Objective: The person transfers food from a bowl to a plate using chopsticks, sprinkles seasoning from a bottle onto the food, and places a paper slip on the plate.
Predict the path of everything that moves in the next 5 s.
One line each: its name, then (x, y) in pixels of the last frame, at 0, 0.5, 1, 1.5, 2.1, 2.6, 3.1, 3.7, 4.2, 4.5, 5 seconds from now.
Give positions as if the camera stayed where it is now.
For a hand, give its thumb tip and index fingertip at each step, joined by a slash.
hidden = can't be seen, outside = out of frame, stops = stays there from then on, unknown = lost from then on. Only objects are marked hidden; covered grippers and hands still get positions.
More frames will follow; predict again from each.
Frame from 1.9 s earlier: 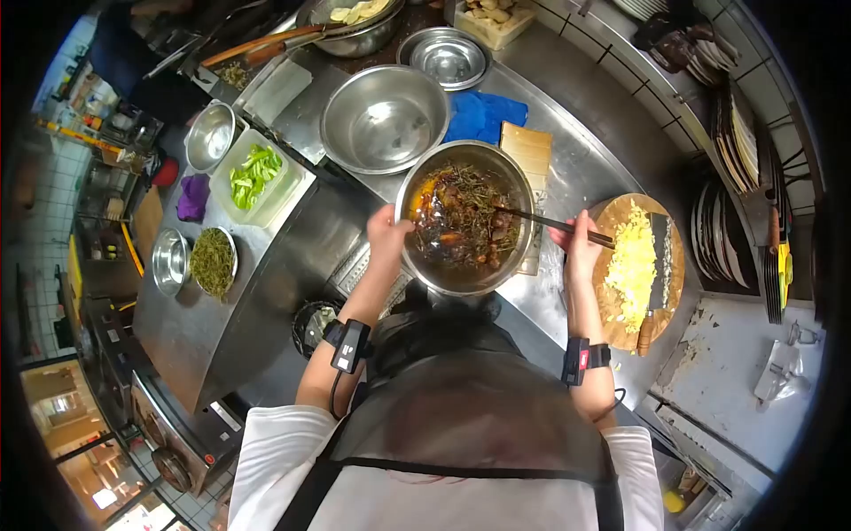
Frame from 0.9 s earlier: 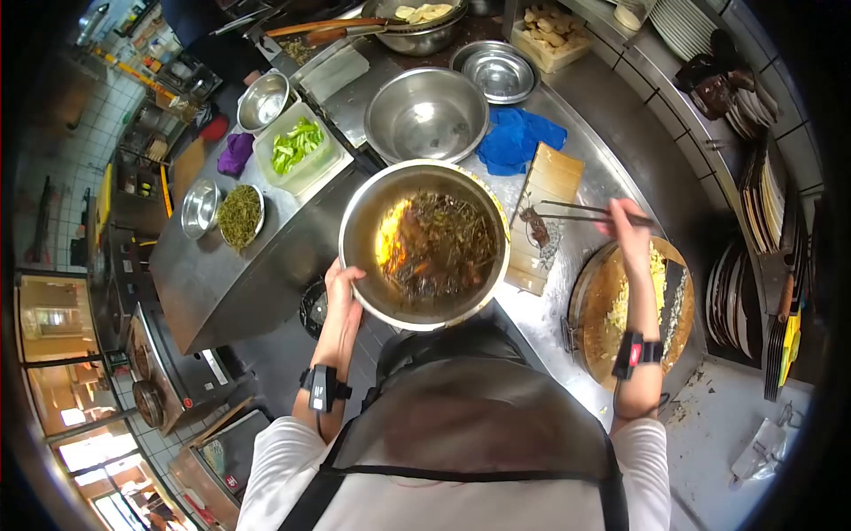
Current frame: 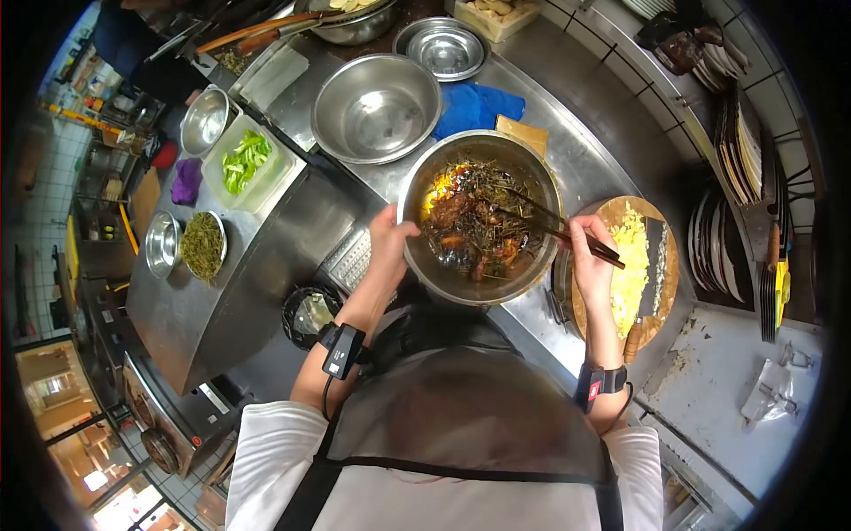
steel bowl of braised ribs and greens: (479, 218) (468, 205) (468, 211) (469, 206) (453, 201) (438, 200) (449, 204) (414, 211) (400, 210) (423, 197) (434, 198)
pair of dark chopsticks: (561, 228) (564, 211) (562, 205) (541, 231) (518, 257) (523, 266) (553, 249) (585, 203) (568, 217) (549, 240) (533, 233)
braised pork rib: hidden hidden hidden hidden (461, 241) (442, 241) (483, 233) (515, 166) (516, 187) stops
left hand: (417, 232)/(419, 207) (409, 217)/(410, 198) (407, 218)/(404, 208) (406, 220)/(406, 200) (393, 212)/(393, 191) (378, 207)/(380, 182) (384, 219)/(383, 199) (358, 244)/(349, 220) (345, 244)/(337, 222) (365, 224)/(360, 207) (370, 221)/(367, 200)
right hand: (572, 223)/(570, 227) (577, 201)/(568, 207) (575, 200)/(569, 200) (546, 230)/(548, 230) (527, 258)/(533, 260) (528, 270)/(537, 271) (582, 230)/(569, 245) (614, 196)/(602, 209) (576, 211)/(577, 223) (557, 236)/(561, 238) (537, 223)/(535, 229)

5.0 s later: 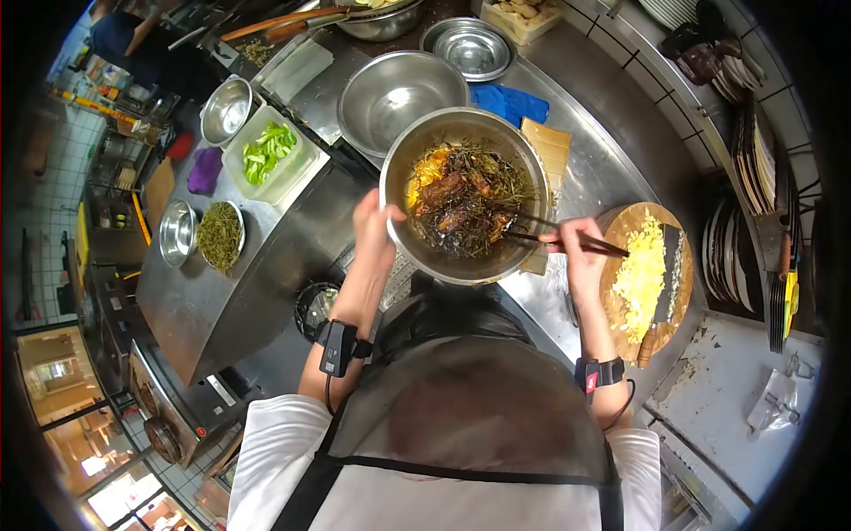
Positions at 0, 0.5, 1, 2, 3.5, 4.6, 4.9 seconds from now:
steel bowl of braised ribs and greens: (464, 195) (473, 214) (459, 197) (456, 181) (434, 204) (491, 175) (485, 172)
pair of dark chopsticks: (561, 234) (558, 220) (571, 236) (573, 189) (588, 152) (545, 253) (553, 235)
braised pork rib: hidden hidden hidden (499, 194) (549, 168) hidden hidden
left hand: (400, 215)/(397, 194) (407, 220)/(405, 203) (396, 214)/(391, 197) (393, 202)/(388, 183) (372, 237)/(366, 214) (426, 185)/(425, 164) (422, 185)/(423, 163)
right hand: (565, 224)/(563, 230) (567, 195)/(562, 213) (572, 230)/(575, 231) (595, 168)/(579, 182) (592, 130)/(595, 150) (543, 263)/(551, 260) (552, 231)/(554, 230)

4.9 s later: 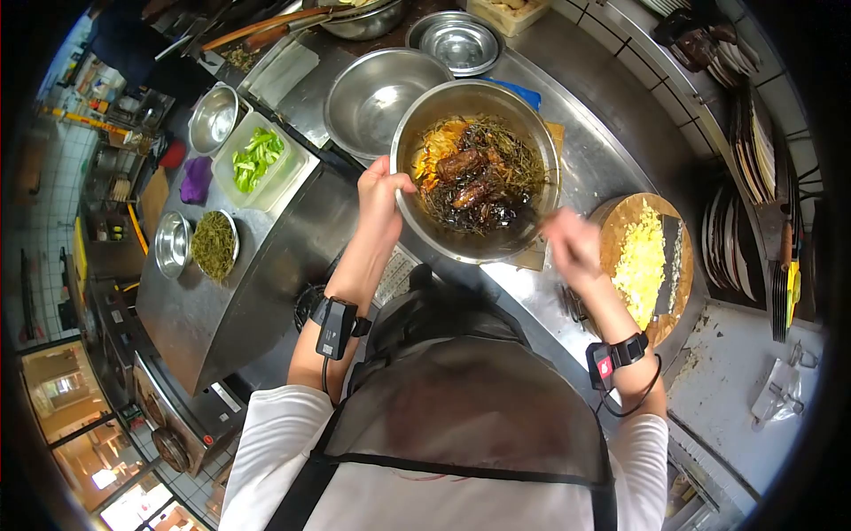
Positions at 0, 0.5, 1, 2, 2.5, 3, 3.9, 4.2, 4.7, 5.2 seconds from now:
steel bowl of braised ribs and greens: (475, 171) (456, 178) (406, 182) (409, 184) (446, 184) (457, 188) (433, 195) (449, 194) (465, 209) (441, 208)
pair of dark chopsticks: (548, 234) (579, 199) (594, 202) (562, 209) (540, 218) (553, 185) (580, 192) (580, 195) (557, 205) (600, 190)
braised pork rib: hidden (505, 182) (532, 185) (529, 187) hidden hidden (532, 187) hidden hidden hidden
braised pork rib: hidden hidden hidden hidden (470, 176) (488, 162) (537, 172) hidden hidden hidden
clump of dark stringy greens: hidden hidden hidden hidden hidden hidden hidden hidden (489, 188) (529, 157)
left hand: (410, 187)/(410, 164) (389, 195)/(384, 175) (343, 211)/(335, 187) (347, 212)/(337, 194) (377, 211)/(373, 183) (392, 213)/(387, 186) (372, 219)/(358, 207) (390, 215)/(381, 198) (400, 229)/(388, 218) (384, 225)/(376, 207)
right hand: (547, 230)/(549, 228) (612, 188)/(591, 198) (623, 191)/(604, 199) (558, 198)/(565, 208) (532, 214)/(536, 209) (595, 175)/(576, 185) (576, 180)/(582, 193) (590, 191)/(588, 194) (596, 191)/(576, 202) (643, 185)/(622, 194)

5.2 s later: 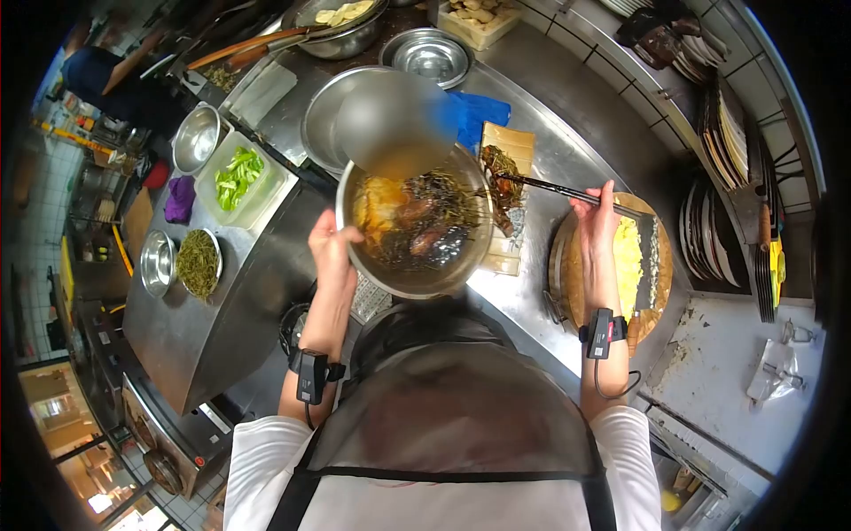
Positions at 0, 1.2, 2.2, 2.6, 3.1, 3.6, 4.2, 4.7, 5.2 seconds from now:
steel bowl of braised ribs and greens: (414, 216) (433, 196) (400, 212) (404, 215) (402, 216) (428, 214) (431, 207) (422, 207) (429, 199)
pair of dark chopsticks: (569, 191) (502, 253) (567, 202) (511, 238) (521, 243) (521, 239) (520, 238) (509, 263) (488, 260)
braised pork rib: (428, 238) (446, 214) (495, 200) (497, 197) (491, 202) hidden hidden hidden hidden
braised pork rib: (416, 211) (416, 211) (416, 211) (416, 211) (416, 211) (416, 211) (416, 211) (428, 214) (441, 204)
left hand: (360, 235)/(351, 218) (369, 221)/(362, 204) (347, 236)/(332, 230) (351, 239)/(335, 236) (352, 238)/(341, 228) (363, 233)/(358, 214) (370, 228)/(362, 213) (365, 227)/(351, 219) (365, 227)/(363, 202)
right hand: (612, 183)/(592, 193) (494, 259)/(497, 249) (591, 182)/(571, 195) (500, 224)/(511, 233) (515, 243)/(522, 246) (502, 225)/(504, 222) (517, 226)/(513, 232) (511, 250)/(511, 264) (483, 272)/(492, 266)

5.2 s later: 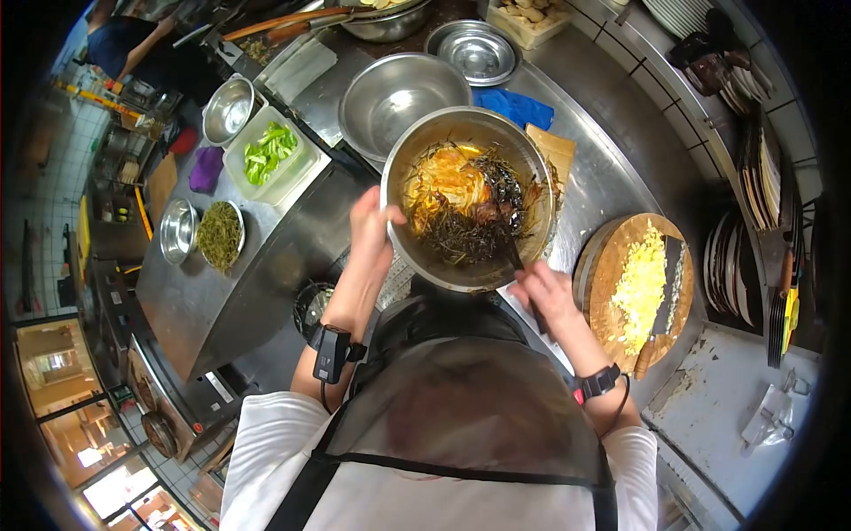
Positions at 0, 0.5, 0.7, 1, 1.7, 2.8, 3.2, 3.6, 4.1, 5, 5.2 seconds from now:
steel bowl of braised ribs and greens: (468, 199) (463, 211) (458, 209) (459, 206) (466, 224) (458, 220) (454, 230) (456, 226) (457, 227) (462, 220) (460, 220)
pair of dark chopsticks: (520, 269) (573, 230) (581, 252) (515, 282) (559, 242) (513, 270) (566, 259) (612, 214) (618, 213) (556, 237) (564, 239)
braised pork rib: (487, 212) (483, 225) (482, 220) (481, 212) (498, 209) (483, 213) (489, 240) (537, 206) stops
left hand: (399, 221)/(400, 195) (395, 228)/(393, 207) (397, 225)/(388, 213) (405, 229)/(396, 215) (412, 241)/(401, 231) (404, 243)/(397, 225) (396, 254)/(380, 247) (402, 252)/(383, 250) (405, 255)/(388, 254) (401, 242)/(392, 228) (401, 234)/(384, 230)
right hand: (514, 281)/(523, 276) (598, 207)/(581, 224) (586, 239)/(579, 248) (505, 283)/(517, 283) (578, 230)/(562, 240) (503, 275)/(516, 278) (596, 242)/(580, 254) (640, 202)/(627, 212) (628, 197)/(624, 215) (582, 219)/(568, 231) (548, 225)/(556, 234)

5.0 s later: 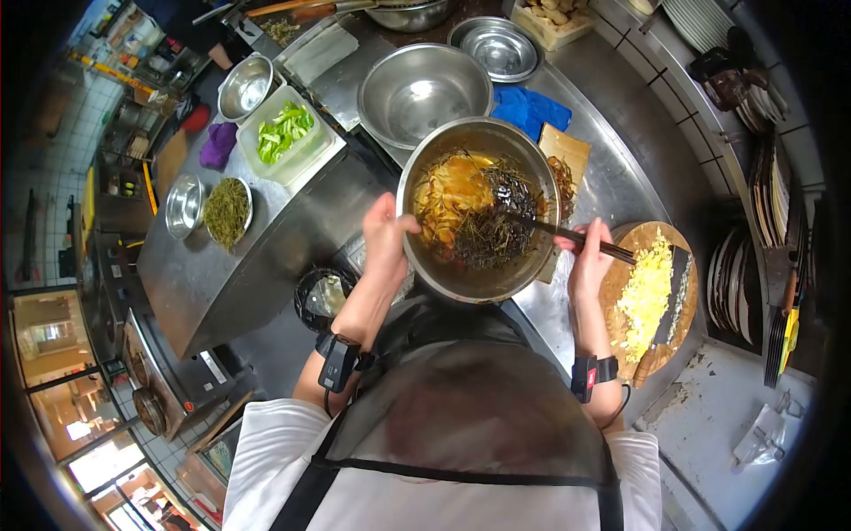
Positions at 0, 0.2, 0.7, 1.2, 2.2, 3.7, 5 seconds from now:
steel bowl of braised ribs and greens: (477, 210) (475, 209) (464, 195) (468, 207) (475, 209) (484, 189) (478, 193)
pair of dark chopsticks: (569, 235) (578, 237) (570, 248) (574, 245) (547, 222) (616, 171) (621, 190)
clump of dark stringy greens: hidden hidden hidden hidden (475, 214) (568, 168) (565, 169)
left hand: (414, 228)/(406, 212) (415, 219)/(398, 213) (403, 213)/(384, 207) (408, 220)/(391, 213) (409, 220)/(398, 206) (428, 203)/(408, 197) (421, 206)/(403, 201)
right hand: (595, 219)/(581, 230) (563, 222)/(569, 231) (574, 244)/(577, 243) (574, 241)/(578, 243) (577, 205)/(562, 216) (613, 160)/(615, 169) (638, 178)/(627, 189)

